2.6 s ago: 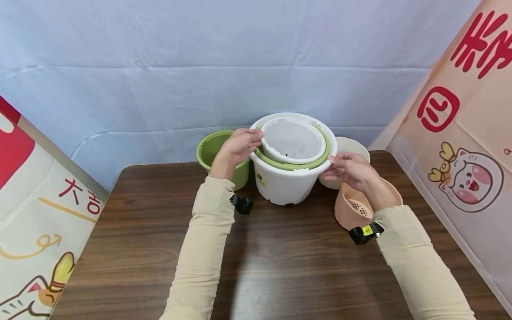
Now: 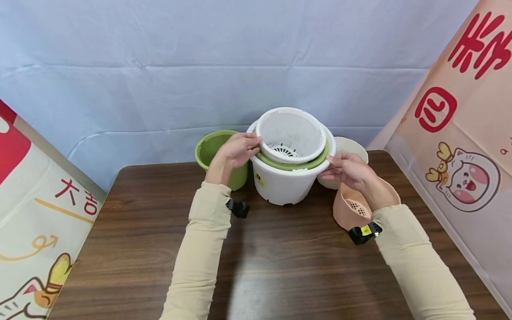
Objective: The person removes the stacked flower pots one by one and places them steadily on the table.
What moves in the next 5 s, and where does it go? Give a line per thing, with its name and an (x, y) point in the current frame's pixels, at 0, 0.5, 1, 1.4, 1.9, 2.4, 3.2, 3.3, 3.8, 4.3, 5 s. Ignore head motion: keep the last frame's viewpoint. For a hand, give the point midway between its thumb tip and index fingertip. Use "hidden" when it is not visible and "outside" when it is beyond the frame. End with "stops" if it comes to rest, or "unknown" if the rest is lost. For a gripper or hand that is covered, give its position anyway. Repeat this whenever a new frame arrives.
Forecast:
small white flower pot: (290, 135) (291, 134) (291, 129) (291, 125) (290, 121) (291, 116) (287, 117) (283, 118) (267, 120) (247, 126) (215, 135)
left hand: (268, 139) (267, 139) (268, 136) (266, 133) (265, 129) (263, 123) (253, 124) (250, 125) (233, 130) (215, 139) (186, 149)

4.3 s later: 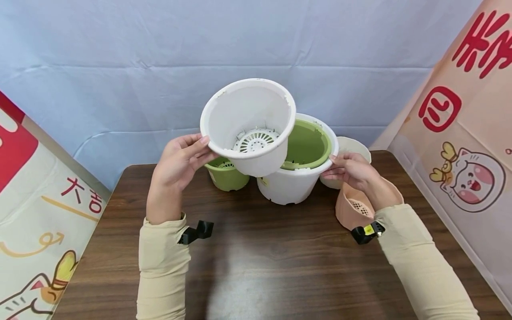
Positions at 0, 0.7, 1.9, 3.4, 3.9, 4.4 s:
small white flower pot: (250, 126) (219, 135) (217, 172) (230, 207) stops
left hand: (218, 139) (190, 149) (184, 185) (205, 214) stops

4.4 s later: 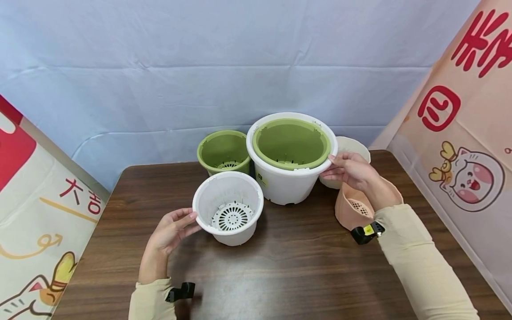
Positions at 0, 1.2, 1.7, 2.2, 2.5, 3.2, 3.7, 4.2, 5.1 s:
left hand: (205, 213) (183, 194) (180, 174) (201, 162) (213, 154) (233, 147) (246, 142) (254, 142) (263, 142)

